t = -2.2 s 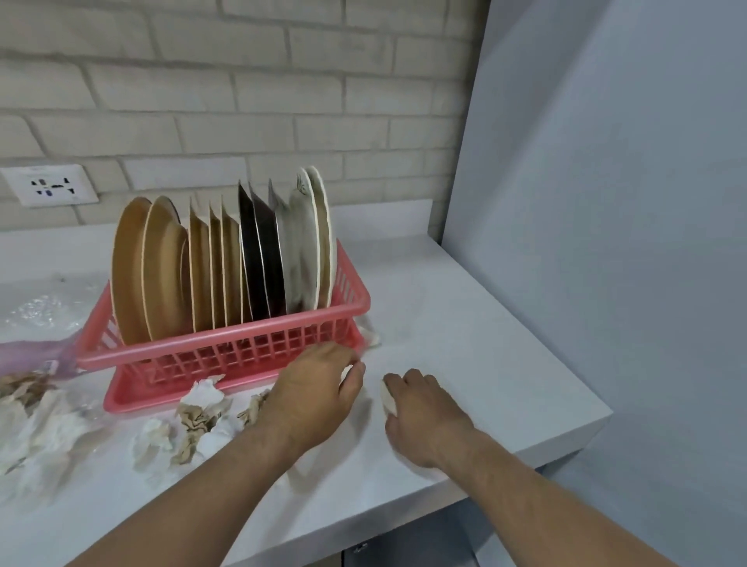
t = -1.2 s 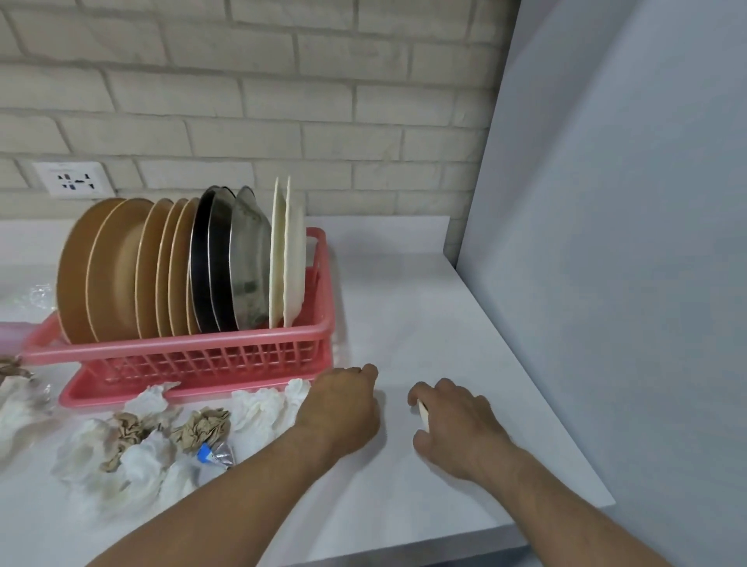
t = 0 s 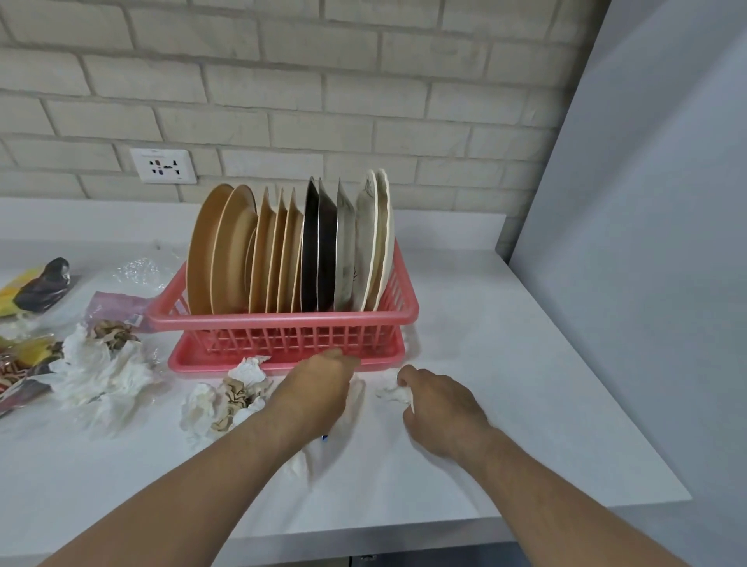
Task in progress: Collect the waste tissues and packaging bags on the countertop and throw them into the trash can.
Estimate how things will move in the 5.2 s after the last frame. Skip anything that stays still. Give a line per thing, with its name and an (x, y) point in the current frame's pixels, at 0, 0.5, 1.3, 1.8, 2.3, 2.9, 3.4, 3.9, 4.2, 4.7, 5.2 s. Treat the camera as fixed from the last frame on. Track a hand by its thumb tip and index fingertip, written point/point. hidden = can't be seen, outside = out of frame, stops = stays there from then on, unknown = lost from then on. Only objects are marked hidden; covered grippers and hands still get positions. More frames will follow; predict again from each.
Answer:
crumpled white tissue: (400, 395) (424, 414) (422, 397) (365, 442) outside outside hidden hidden hidden hidden hidden
crumpled white tissue: hidden hidden (365, 380) (307, 428) hidden hidden hidden hidden hidden hidden hidden
left hand: (338, 373)/(360, 362) (377, 386)/(381, 380) (377, 381)/(368, 384) (317, 425)/(318, 423) outside outside outside outside outside outside outside
right hand: (417, 403)/(400, 381) (411, 412)/(418, 399) (406, 419)/(418, 400) (350, 441)/(354, 438) outside outside outside outside outside outside outside/(255, 534)

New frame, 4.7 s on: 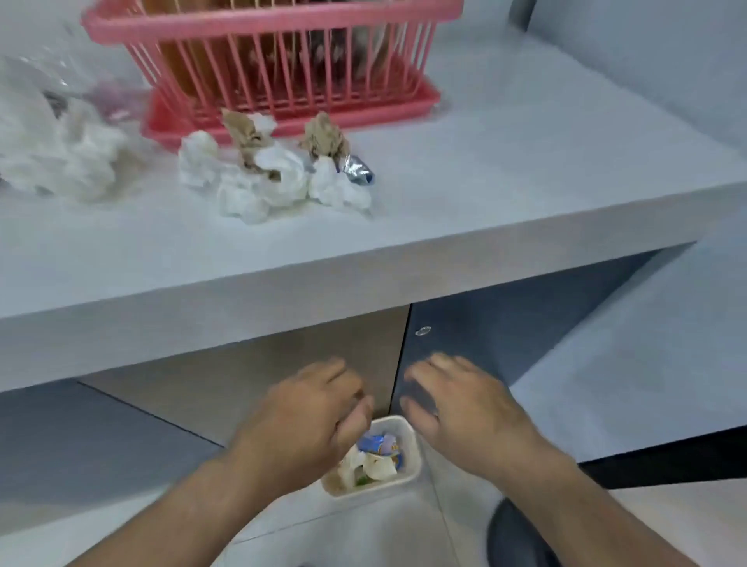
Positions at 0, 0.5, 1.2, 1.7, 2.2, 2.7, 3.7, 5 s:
crumpled white tissue: (338, 189) (338, 189) (338, 189) (355, 189) (435, 197) (400, 183) (328, 152) (427, 214)
crumpled white tissue: (266, 184) (266, 184) (266, 184) (266, 184) (266, 184) (266, 184) (272, 200) (300, 228)
left hand: (371, 400)/(356, 408) (246, 207)/(262, 247) (213, 154)/(231, 146) (312, 102)/(317, 95) (343, 130)/(357, 116) (231, 81)/(258, 77) (230, 118)/(232, 137) (296, 213)/(297, 201)
right hand: (400, 391)/(403, 374) (339, 197)/(349, 173) (310, 173)/(326, 149) (370, 169)/(359, 176) (466, 164)/(418, 174) (367, 120)/(392, 142) (272, 127)/(293, 149) (382, 182)/(391, 211)

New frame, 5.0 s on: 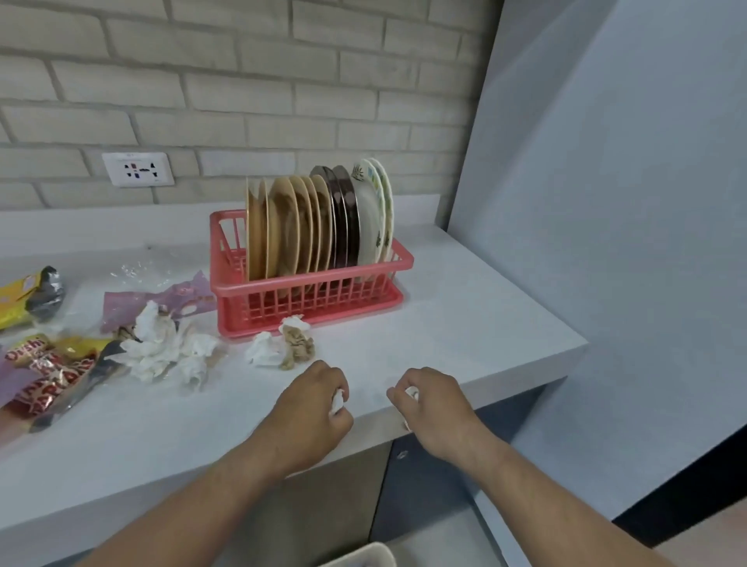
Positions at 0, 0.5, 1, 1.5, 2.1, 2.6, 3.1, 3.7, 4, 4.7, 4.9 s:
crumpled white tissue: (411, 394) (443, 515) hidden hidden hidden hidden hidden hidden hidden hidden hidden
crumpled white tissue: (337, 402) (372, 524) outside hidden hidden hidden hidden hidden hidden hidden hidden
brown and white paper wad: (296, 340) (296, 340) (296, 340) (296, 340) (296, 340) (296, 340) (296, 340) (296, 340) (295, 337) (367, 355) (375, 357)
crumpled white tissue: (266, 350) (266, 350) (266, 350) (266, 350) (266, 350) (266, 350) (266, 350) (266, 350) (266, 350) (268, 331) (268, 326)
left hand: (347, 403)/(350, 399) (381, 521)/(384, 517) outside outside outside (342, 566)/(340, 562) (284, 472)/(287, 450) (258, 387)/(259, 371) (261, 364)/(259, 346) (291, 327)/(301, 314) (293, 329)/(307, 319)
right hand: (390, 384)/(395, 399) (426, 506)/(434, 521) outside outside outside (374, 560)/(372, 542) (331, 457)/(333, 435) (298, 371)/(304, 352) (289, 350)/(295, 329) (360, 353)/(367, 355) (370, 354)/(365, 351)

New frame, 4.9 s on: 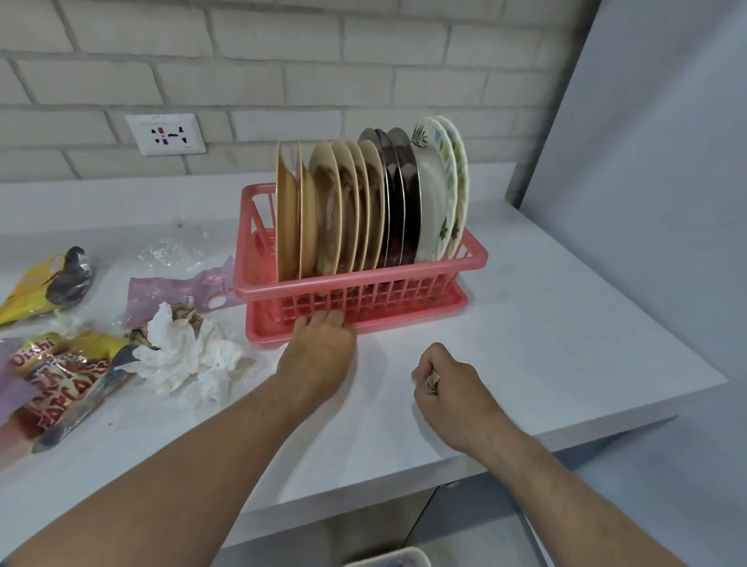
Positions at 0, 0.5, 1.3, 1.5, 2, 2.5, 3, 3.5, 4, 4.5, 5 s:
brown and white paper wad: (432, 382) (367, 370) (297, 372) (295, 381) (271, 409) (349, 513) outside outside outside outside outside
crumpled white tissue: (301, 338) (303, 322) hidden hidden hidden hidden hidden hidden hidden hidden hidden
left hand: (332, 340)/(350, 326) (290, 307)/(308, 321) (223, 369)/(211, 349) (226, 392)/(216, 365) (190, 363)/(181, 365) (309, 424)/(320, 413) (460, 561)/outside outside outside outside outside
right hand: (427, 384)/(422, 381) (374, 372)/(350, 377) (309, 375)/(310, 369) (308, 380)/(309, 369) (301, 405)/(293, 404) (371, 475)/(356, 486) outside outside outside outside outside

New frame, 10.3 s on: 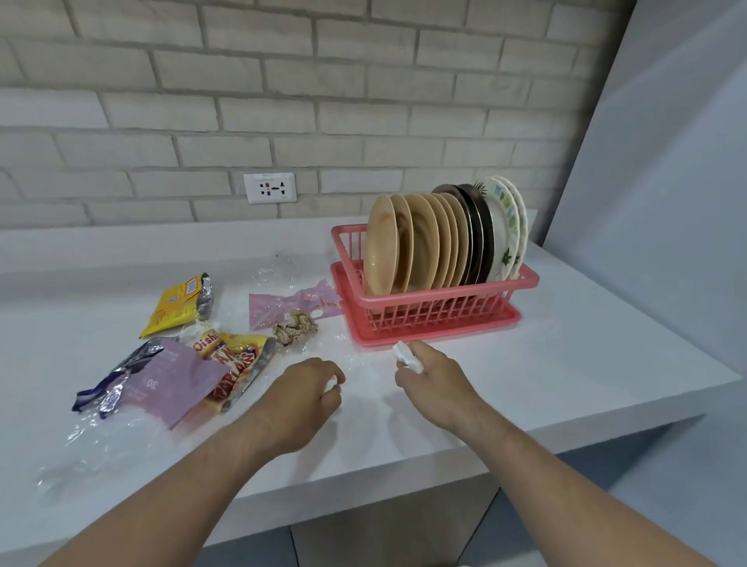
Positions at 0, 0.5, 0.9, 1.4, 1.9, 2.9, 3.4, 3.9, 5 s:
large crumpled white tissue: (330, 383) (346, 506) outside outside outside outside outside hidden hidden
crumpled white tissue: (406, 357) (441, 522) outside outside outside outside outside hidden hidden
left hand: (341, 382)/(346, 376) (375, 498)/(346, 524) outside outside outside outside/(456, 548) (373, 505)/(362, 472) (330, 396)/(322, 381) (223, 310)/(231, 309)
right hand: (400, 367)/(404, 376) (437, 520)/(415, 521) outside outside outside (507, 558)/(495, 535) (432, 468)/(424, 434) (369, 385)/(368, 360) (291, 338)/(294, 336)

